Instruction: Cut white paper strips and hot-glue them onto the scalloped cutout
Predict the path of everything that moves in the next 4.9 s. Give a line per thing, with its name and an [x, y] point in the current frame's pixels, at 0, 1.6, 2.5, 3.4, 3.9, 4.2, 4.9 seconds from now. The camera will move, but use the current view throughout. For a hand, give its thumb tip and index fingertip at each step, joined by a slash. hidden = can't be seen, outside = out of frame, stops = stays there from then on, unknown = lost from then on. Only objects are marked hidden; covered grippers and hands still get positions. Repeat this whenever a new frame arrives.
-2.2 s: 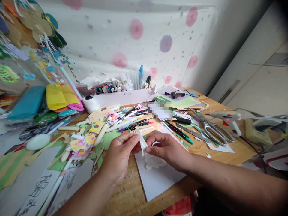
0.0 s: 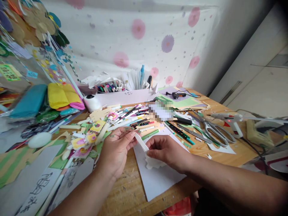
white paper strip: [142, 143] [136, 131] [125, 125] [124, 125] [125, 126] [126, 128] [129, 129]
large silver scissors: [206, 125] hidden [163, 154] [162, 151] [162, 151] [161, 151] [163, 155]
left hand: [136, 130]/[133, 131] [141, 134]/[140, 136] [130, 128]/[128, 130] [130, 128]/[127, 128] [132, 130]/[129, 130] [134, 132]/[130, 131] [127, 127]/[127, 129]

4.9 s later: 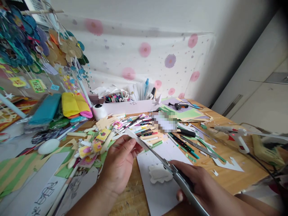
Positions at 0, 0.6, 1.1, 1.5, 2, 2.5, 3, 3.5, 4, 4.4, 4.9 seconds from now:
white paper strip: [137, 140] [138, 140] [136, 139] [139, 140] [138, 141] [140, 143] [141, 144] [144, 148] stops
left hand: [135, 138]/[135, 140] [138, 139]/[137, 141] [135, 137]/[135, 138] [141, 140]/[140, 140] [139, 141]/[138, 141] [140, 141]/[137, 142] [143, 143]/[143, 143] [144, 143]/[143, 144] [143, 143]/[143, 143] [144, 146]/[147, 145] [144, 146]/[147, 144]
right hand: [175, 195]/[164, 172] [177, 198]/[165, 162] [181, 197]/[168, 162] [176, 196]/[167, 160] [174, 192]/[166, 160] [175, 190]/[165, 163] [175, 195]/[166, 161] [176, 191]/[168, 158] [178, 195]/[166, 160] [173, 197]/[163, 162] [173, 198]/[162, 164]

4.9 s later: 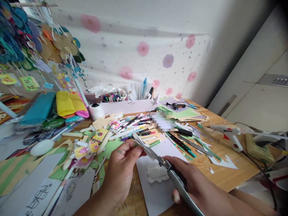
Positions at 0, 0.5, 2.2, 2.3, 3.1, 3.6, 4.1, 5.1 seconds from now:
white paper strip: [143, 146] [140, 143] [142, 145] [142, 145] [145, 154] [153, 163] [156, 157] [158, 157]
large silver scissors: [166, 165] [168, 167] hidden [201, 136] [203, 137] [208, 138] stops
left hand: [142, 146]/[145, 144] [140, 141]/[140, 141] [142, 143]/[143, 145] [142, 143]/[144, 144] [148, 150]/[146, 148] [154, 158]/[148, 163] [152, 151]/[153, 160] [157, 163]/[153, 170]
right hand: [170, 197]/[160, 164] [177, 196]/[162, 168] unknown

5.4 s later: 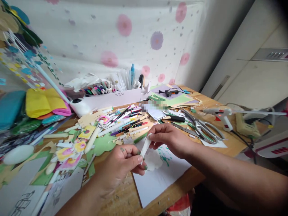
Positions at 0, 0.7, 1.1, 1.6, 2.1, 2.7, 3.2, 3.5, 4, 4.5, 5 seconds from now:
white paper strip: [145, 148] [145, 149] [145, 142] [142, 148] [143, 146] [136, 137] [130, 140] [131, 142] [133, 146] [138, 151] [143, 154]
left hand: [144, 157]/[141, 163] [144, 155]/[139, 161] [137, 145]/[136, 152] [136, 142]/[137, 150] [138, 148]/[137, 156] [130, 138]/[133, 140] [129, 137]/[130, 139] [129, 138]/[130, 139] [130, 141]/[129, 145] [138, 150]/[136, 158] [145, 155]/[140, 166]
right hand: [148, 138]/[150, 141] [150, 138]/[150, 133] [156, 141]/[155, 134] [147, 146]/[150, 140] [147, 144]/[151, 140] [143, 141]/[145, 136] [134, 152]/[138, 141] [139, 148]/[142, 155] [135, 161]/[142, 162] [138, 155]/[140, 149] [140, 142]/[145, 144]

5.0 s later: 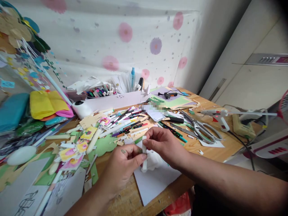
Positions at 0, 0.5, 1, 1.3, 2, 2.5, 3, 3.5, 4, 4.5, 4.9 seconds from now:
white paper strip: [144, 153] [146, 145] [147, 147] [144, 154] [144, 151] [136, 147] [132, 143] [128, 143] [118, 138] [118, 139] [120, 137]
large silver scissors: [196, 125] [196, 125] [196, 125] [196, 125] [196, 125] [195, 125] [201, 122] [166, 146] [148, 152] [146, 150] [145, 150]
left hand: [146, 154]/[142, 164] [147, 156]/[145, 161] [147, 159]/[144, 162] [145, 148]/[141, 154] unknown
right hand: [142, 142]/[146, 143] [144, 133]/[150, 136] [144, 135]/[151, 137] [140, 143]/[145, 144] [142, 144]/[147, 145] [197, 124]/[197, 122] [206, 125]/[207, 118] [168, 178]/[162, 146] [153, 182]/[149, 147] [148, 177]/[145, 146] [150, 174]/[145, 147]

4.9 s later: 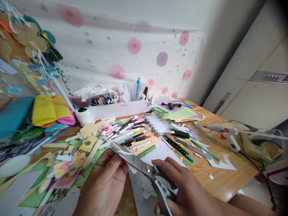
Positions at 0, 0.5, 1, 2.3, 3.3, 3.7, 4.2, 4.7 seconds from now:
white paper strip: [125, 157] [123, 154] [125, 155] [136, 164] [121, 158] [122, 160] stops
large silver scissors: [150, 171] [150, 167] [201, 128] [191, 162] [149, 174] [150, 174] [151, 172] [152, 172]
left hand: [120, 149]/[119, 142] [121, 149]/[120, 148] [123, 149]/[120, 153] [135, 160]/[135, 158] [121, 153]/[119, 152] [121, 154]/[117, 152] [121, 153]/[121, 151] [123, 155]/[123, 150]
right hand: [156, 206]/[149, 167] [157, 199]/[150, 165] [197, 132]/[200, 126] [189, 170]/[184, 149] [159, 203]/[152, 166] [160, 200]/[153, 167] [165, 190]/[155, 165] [165, 190]/[156, 166]

